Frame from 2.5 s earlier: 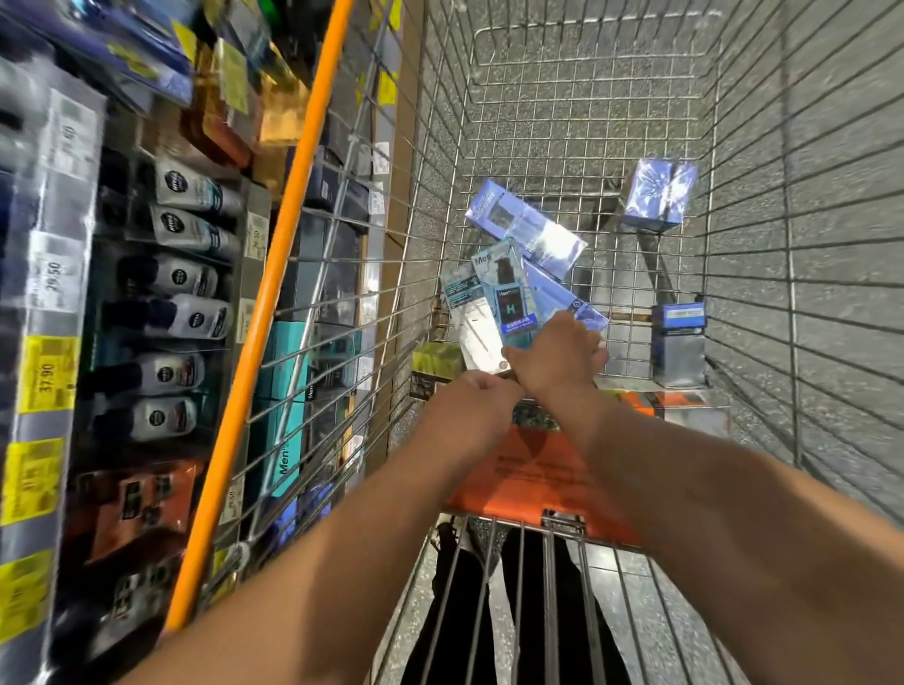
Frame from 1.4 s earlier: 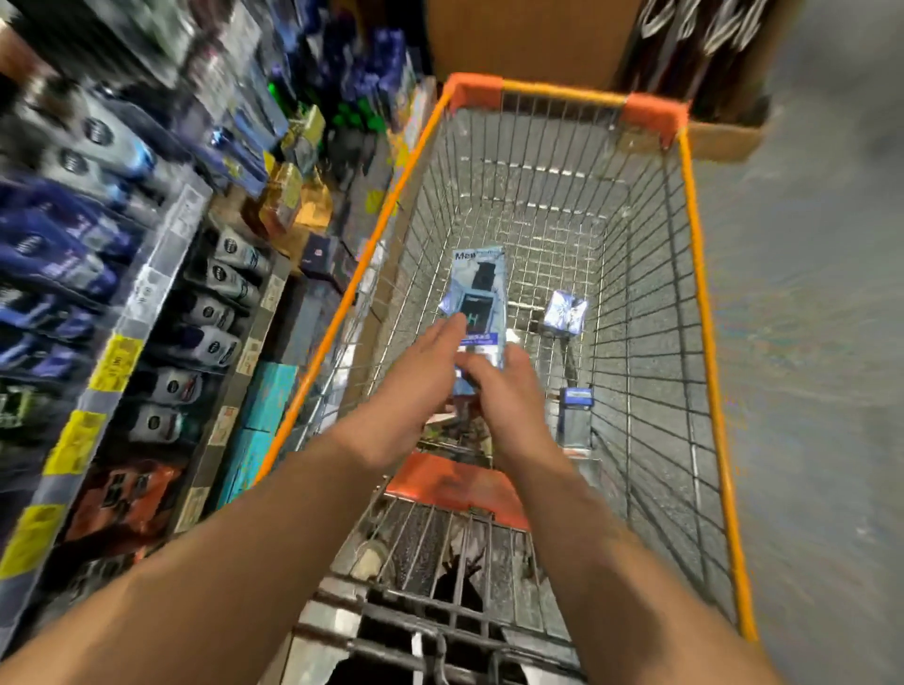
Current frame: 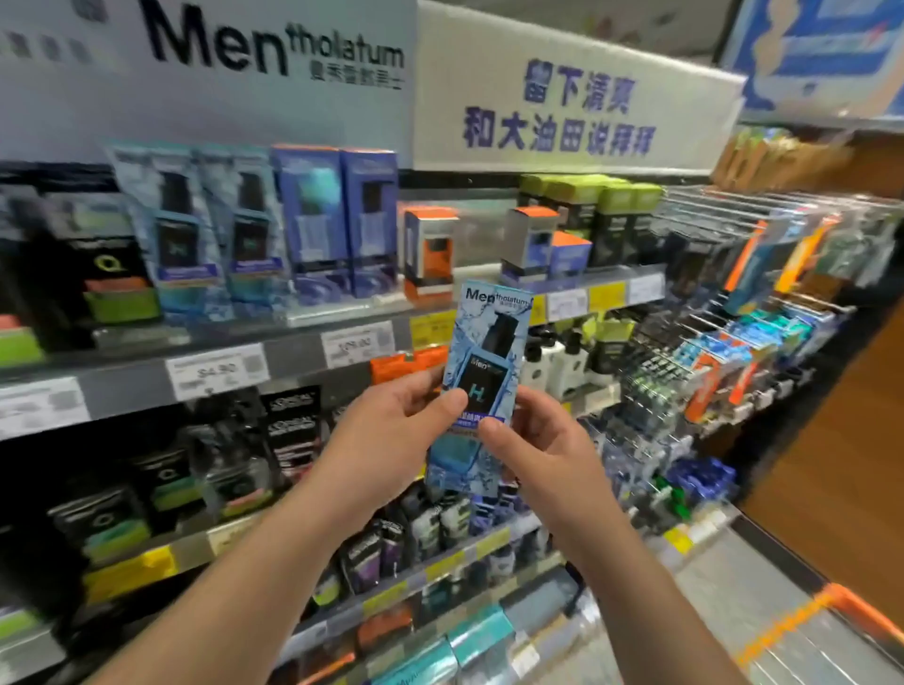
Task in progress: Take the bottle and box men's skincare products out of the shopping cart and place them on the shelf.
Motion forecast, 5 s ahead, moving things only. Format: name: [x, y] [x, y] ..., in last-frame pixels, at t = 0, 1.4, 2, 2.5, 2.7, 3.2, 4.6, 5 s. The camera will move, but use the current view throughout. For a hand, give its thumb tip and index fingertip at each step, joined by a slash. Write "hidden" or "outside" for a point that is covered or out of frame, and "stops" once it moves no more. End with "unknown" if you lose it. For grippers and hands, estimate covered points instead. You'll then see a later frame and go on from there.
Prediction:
light blue Mentholatum box: [480, 384] [183, 237] [183, 238] [175, 240] [175, 240] [175, 240] hidden hidden
left hand: [460, 391]/[477, 376] [184, 302]/[103, 234] [189, 309]/[106, 240] [176, 317]/[101, 246] [184, 322]/[128, 257] [487, 402]/[456, 339] outside outside
right hand: [479, 426]/[484, 396] [199, 276]/[200, 248] [197, 280]/[197, 255] [248, 266]/[258, 251] [286, 281]/[288, 267] [547, 377]/[536, 359] outside outside

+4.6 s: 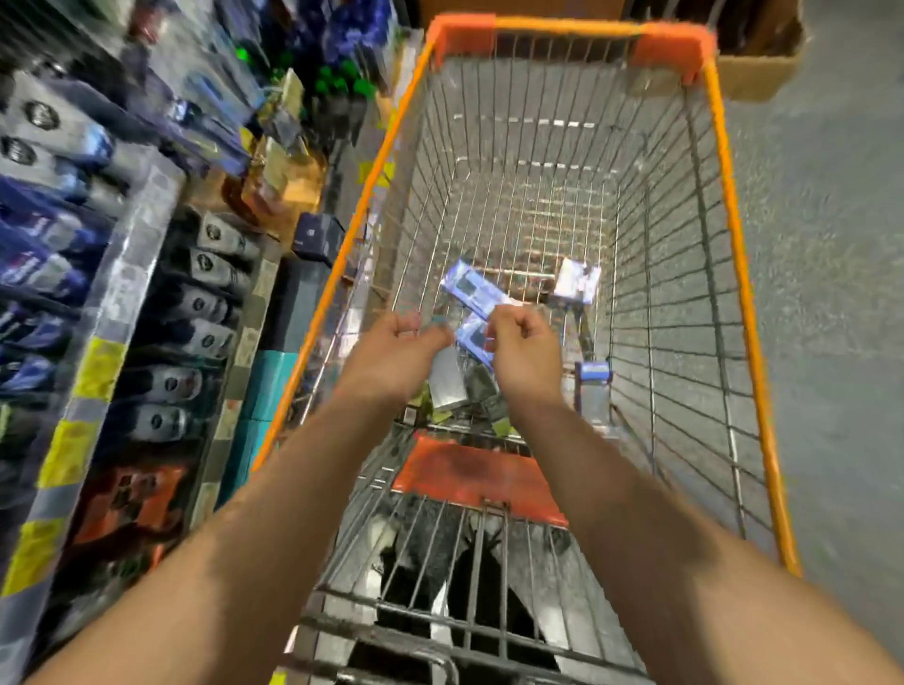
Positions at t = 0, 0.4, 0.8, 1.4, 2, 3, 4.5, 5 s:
light blue Mentholatum box: [446, 373] [446, 373] [451, 354] [448, 355] [448, 303] hidden hidden hidden
left hand: [449, 330]/[435, 333] [452, 367]/[453, 377] [451, 390]/[454, 402] [452, 387]/[456, 400] [460, 326]/[456, 335] outside unknown
right hand: [496, 307]/[488, 319] [468, 365]/[483, 364] [454, 394]/[469, 387] [450, 400]/[456, 402] [450, 339]/[455, 361] outside unknown

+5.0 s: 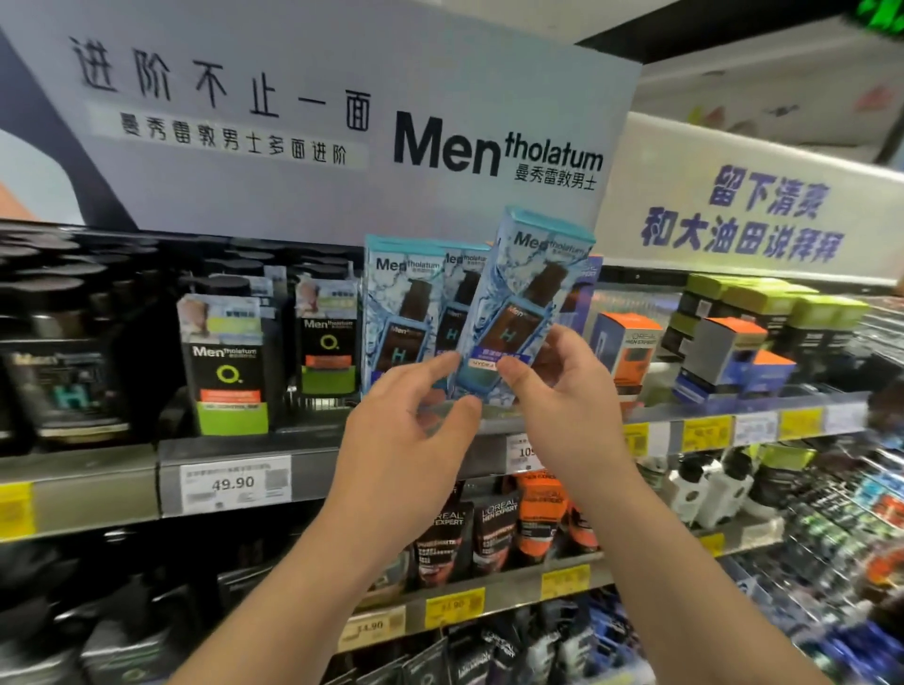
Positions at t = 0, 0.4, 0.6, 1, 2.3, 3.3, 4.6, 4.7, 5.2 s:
light blue Mentholatum box: [520, 306] [481, 328] [478, 328] [477, 324] hidden hidden hidden hidden hidden
left hand: [467, 391]/[460, 343] [453, 387]/[447, 350] [450, 388]/[443, 351] [456, 394]/[453, 359] outside outside outside outside outside
right hand: [504, 356]/[514, 328] [473, 369]/[484, 354] [468, 369]/[481, 347] [471, 374]/[477, 346] unknown

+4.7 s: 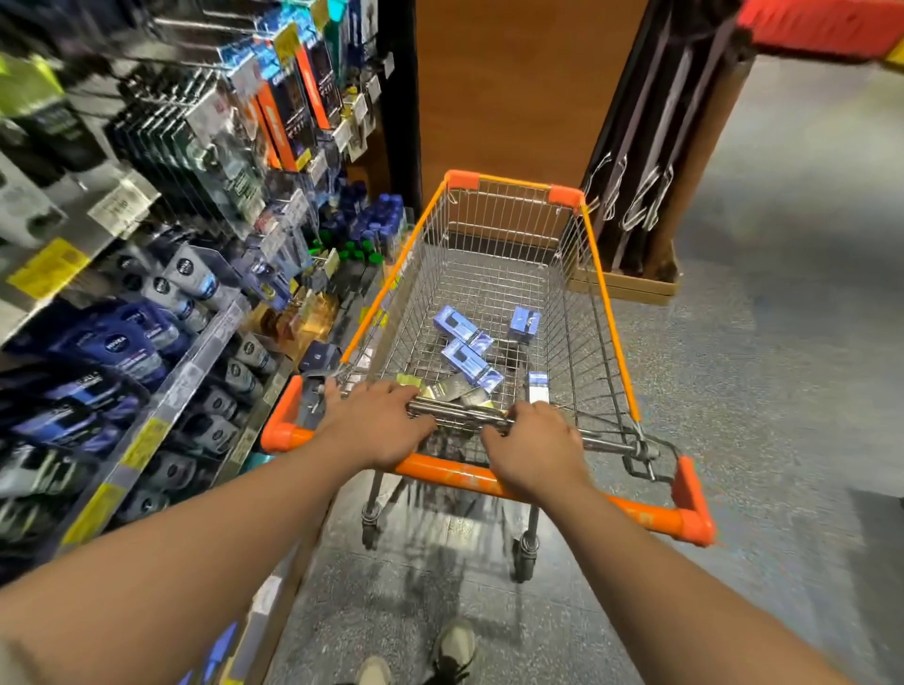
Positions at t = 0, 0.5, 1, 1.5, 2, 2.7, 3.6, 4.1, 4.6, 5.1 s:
blue L'Oreal Men Expert box: [472, 366] [472, 366] [472, 366] [472, 366] [470, 361] [477, 359] [441, 119] outside outside hidden
wire shopping cart with orange trim: [492, 343] [492, 301] stops
left hand: [436, 413]/[421, 381] [448, 375]/[431, 385] [463, 332]/[452, 347] [471, 341]/[469, 352] [462, 367]/[458, 383] [459, 368]/[457, 381] [411, 150]/[425, 149] [162, 87]/[150, 37] outside unknown
right hand: [487, 423]/[512, 414] [484, 418]/[479, 401] [489, 363]/[488, 365] [490, 364]/[496, 366] [483, 374]/[493, 366] [485, 375]/[497, 369] [435, 138]/[445, 133] [150, 34]/[180, 15] outside unknown

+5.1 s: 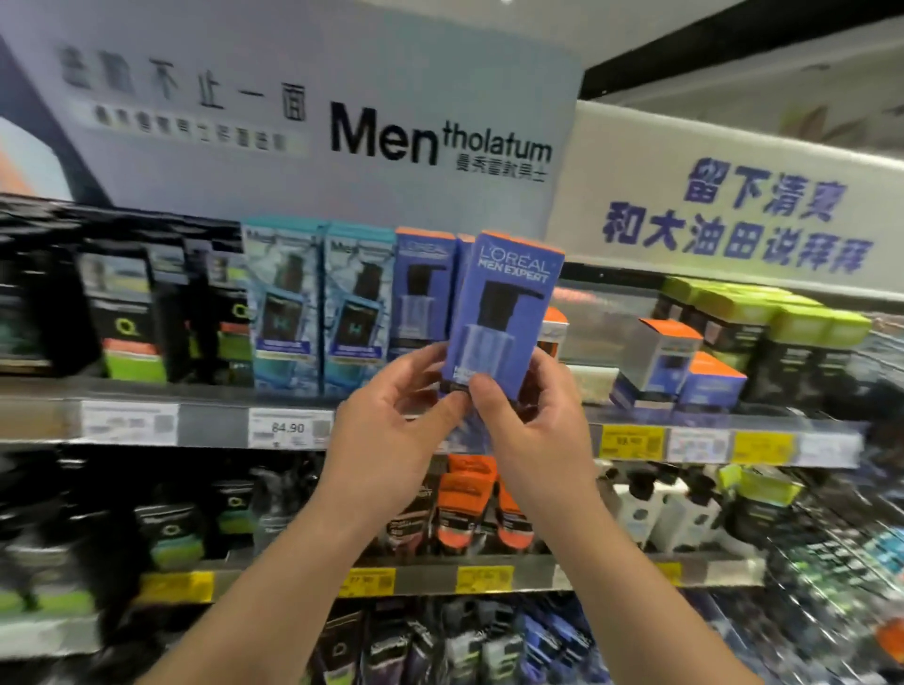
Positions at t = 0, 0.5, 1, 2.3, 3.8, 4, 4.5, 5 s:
blue L'Oreal Men Expert box: [499, 328] [449, 297] [431, 314] stops
left hand: [465, 391]/[455, 342] [421, 371]/[395, 315] [403, 383]/[392, 326] [450, 380]/[462, 362] unknown
right hand: [481, 372]/[492, 344] [440, 332]/[459, 301] [420, 343]/[445, 317] [469, 331]/[490, 303] unknown

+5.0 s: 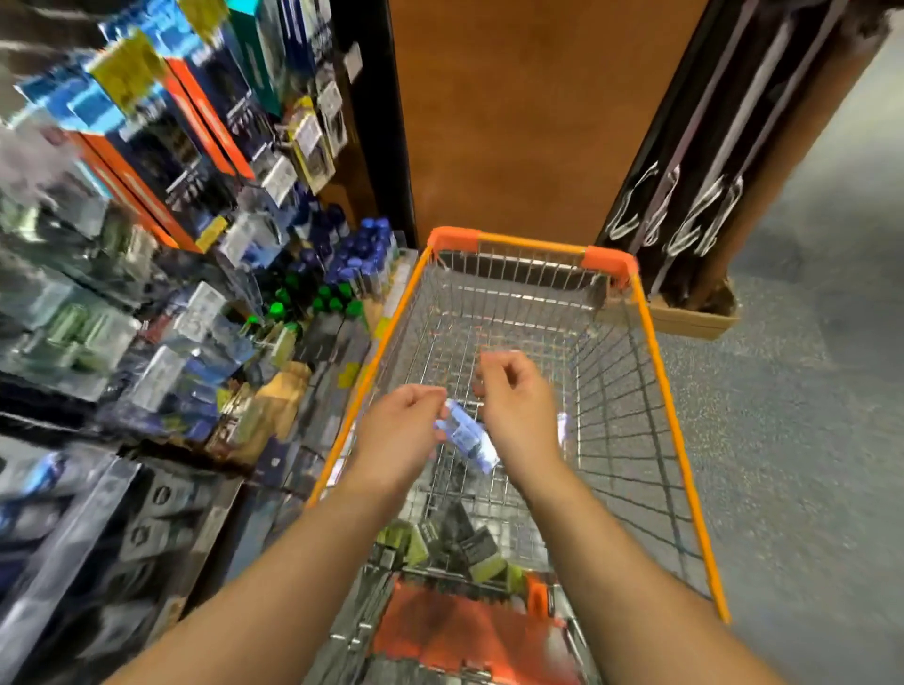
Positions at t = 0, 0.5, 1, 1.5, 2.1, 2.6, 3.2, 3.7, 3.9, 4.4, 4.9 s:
blue L'Oreal Men Expert box: [468, 435] [460, 424] [461, 431] [466, 389] [446, 228] [227, 16] hidden hidden hidden hidden hidden
left hand: [441, 396]/[450, 403] [442, 478]/[453, 491] [436, 512]/[445, 511] [464, 427]/[473, 433] [448, 301]/[466, 282] [127, 101]/[186, 39] unknown
right hand: [483, 354]/[474, 360] [464, 443]/[468, 441] [473, 468]/[488, 449] [449, 439]/[468, 427] [407, 359]/[483, 282] [190, 70]/[294, 56] unknown

